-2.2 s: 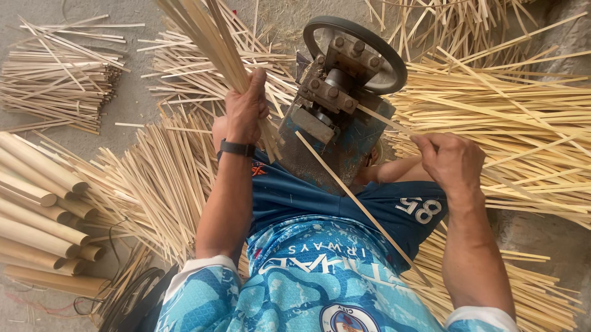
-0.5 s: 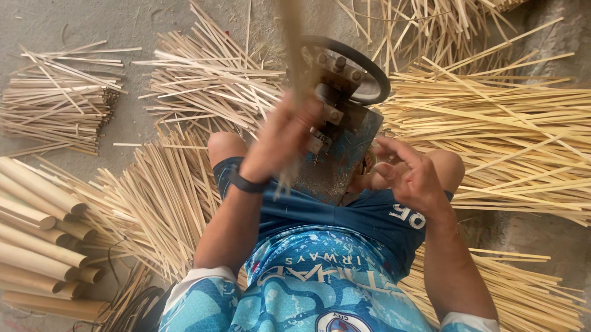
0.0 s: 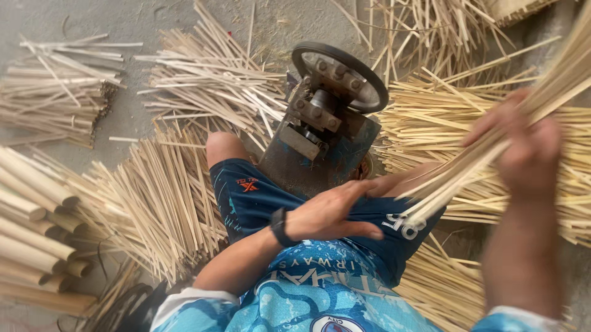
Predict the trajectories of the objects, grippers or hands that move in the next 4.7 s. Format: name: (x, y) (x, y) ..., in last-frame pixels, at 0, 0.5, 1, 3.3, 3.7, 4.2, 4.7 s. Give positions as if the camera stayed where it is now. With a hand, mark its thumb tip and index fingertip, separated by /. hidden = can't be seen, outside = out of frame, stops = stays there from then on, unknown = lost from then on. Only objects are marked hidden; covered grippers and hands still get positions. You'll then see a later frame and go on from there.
large bundle of bamboo strips: (171, 203) (171, 203) (171, 203) (171, 203) (171, 203) (161, 178) (159, 182)
left hand: (375, 237)/(377, 184) (150, 210)/(143, 209) (174, 200)/(135, 208) (187, 194)/(146, 206) (179, 195)/(142, 204) (161, 192)/(153, 202) (169, 190)/(151, 200)
right hand: (499, 104)/(494, 102) (265, 143)/(265, 128) (167, 134)/(170, 132) (185, 57)/(187, 43) (158, 183)/(180, 178) (156, 195)/(182, 167) (153, 188)/(161, 186)

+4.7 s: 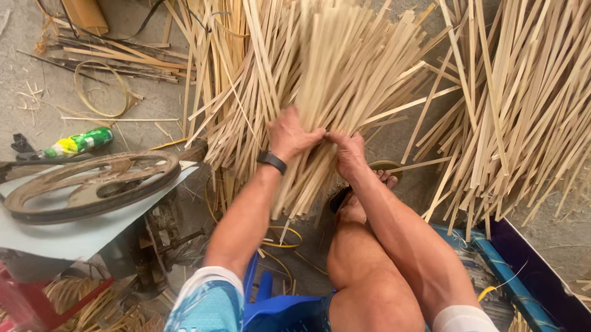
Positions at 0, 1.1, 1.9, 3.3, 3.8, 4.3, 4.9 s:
large bundle of bamboo strips: (328, 101) (353, 145) (357, 145) (355, 150) (337, 165) (300, 161) (273, 196)
left hand: (323, 132)/(293, 98) (257, 142)/(203, 153) (297, 137)/(288, 121) (314, 129)/(311, 121) (352, 192)/(318, 146) (300, 202)/(305, 171) (246, 241)/(277, 217)
right hand: (323, 126)/(327, 120) (353, 168)/(348, 156) (350, 162)/(345, 153) (352, 163)/(345, 153) (352, 173)/(333, 167) (301, 185)/(301, 188) (239, 281)/(299, 251)

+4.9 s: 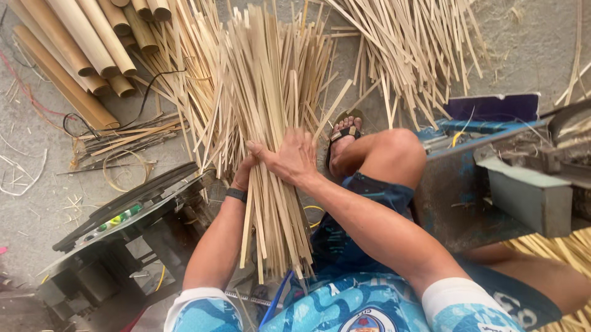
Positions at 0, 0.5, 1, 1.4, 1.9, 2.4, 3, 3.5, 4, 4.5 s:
large bundle of bamboo strips: (268, 148) (298, 151) (505, 228) outside outside outside outside (459, 292) (472, 302) (487, 328)
left hand: (253, 154)/(271, 142) (291, 176)/(301, 146) (514, 289)/(546, 241) outside outside outside outside (470, 311)/(444, 308) (475, 279)/(437, 279) (509, 284)/(496, 271)
right hand: (252, 149)/(288, 137) (295, 152)/(339, 127) (575, 281)/outside outside outside outside outside (487, 306)/(514, 266) (545, 302)/(542, 293) outside/(531, 313)

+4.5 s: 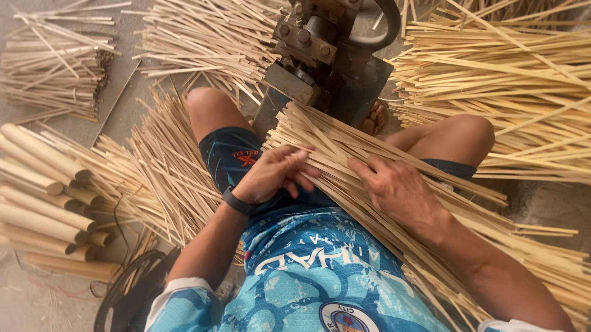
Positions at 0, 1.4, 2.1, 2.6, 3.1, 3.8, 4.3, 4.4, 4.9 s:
large bundle of bamboo strips: (388, 194) (371, 177) stops
thin bunch of bamboo strips: hidden hidden (407, 140) (367, 68) outside (170, 2) (209, 1) (207, 2) (215, 5)
single bamboo strip: hidden hidden hidden hidden hidden (451, 148) (452, 105) (445, 101) hidden
left hand: (303, 158)/(314, 154) (249, 13)/(259, 20) (238, 10)/(240, 7) outside outside outside outside outside outside
right hand: (374, 184)/(353, 161) (348, 160)/(355, 154) (409, 144)/(408, 136) (386, 76)/(390, 79) (390, 155)/(392, 144) (449, 150)/(450, 146) (421, 94)/(426, 97) (408, 87)/(416, 90) (407, 147)/(406, 145)

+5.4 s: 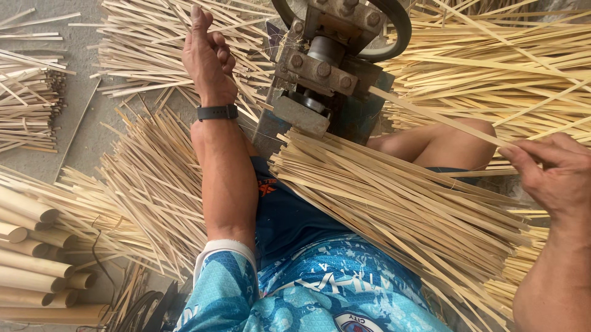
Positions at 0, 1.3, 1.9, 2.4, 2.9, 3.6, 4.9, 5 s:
thin bunch of bamboo strips: (199, 23) (171, 39) (195, 40) (207, 45) (202, 40) (209, 45) (215, 47) (215, 47)
single bamboo strip: (499, 142) (198, 56) hidden hidden hidden hidden hidden hidden
single bamboo strip: hidden (496, 153) (434, 116) hidden hidden hidden hidden hidden
single bamboo strip: hidden hidden hidden (426, 165) (469, 134) hidden hidden hidden
left hand: (194, 14)/(211, 16) (164, 25)/(181, 9) (194, 19)/(211, 14) (187, 21)/(216, 10) (193, 18)/(218, 12) (201, 22)/(221, 19) (216, 23)/(229, 30) (215, 23)/(228, 30)
right hand: (501, 148)/(508, 144) (502, 158)/(497, 152) (419, 115)/(425, 106) (412, 164)/(410, 157) (445, 124)/(451, 124) (392, 155)/(390, 152) (388, 165)/(387, 156) (389, 167)/(391, 159)

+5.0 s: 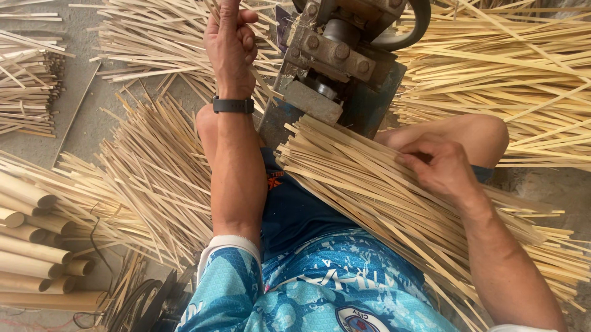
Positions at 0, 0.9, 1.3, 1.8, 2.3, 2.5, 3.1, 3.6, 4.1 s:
thin bunch of bamboo strips: (224, 28) (220, 20) (215, 19) (223, 23) (225, 24) (221, 23) (214, 23) (204, 21) (189, 31)
single bamboo strip: hidden (489, 116) (436, 105) hidden hidden hidden hidden hidden hidden
single bamboo strip: hidden hidden hidden (458, 171) (455, 155) (447, 164) (394, 80) (223, 10) (203, 29)
left hand: (225, 1)/(238, 10) outside outside outside/(239, 7) outside/(243, 2) outside outside/(233, 2) (209, 8)/outside (172, 6)/outside
right hand: (399, 159)/(401, 151) (459, 109)/(466, 105) (430, 116)/(435, 108) (399, 160)/(398, 154) (445, 155)/(442, 151) (437, 136)/(440, 133) (398, 83)/(405, 79) (410, 153)/(410, 146) (443, 148)/(441, 143)

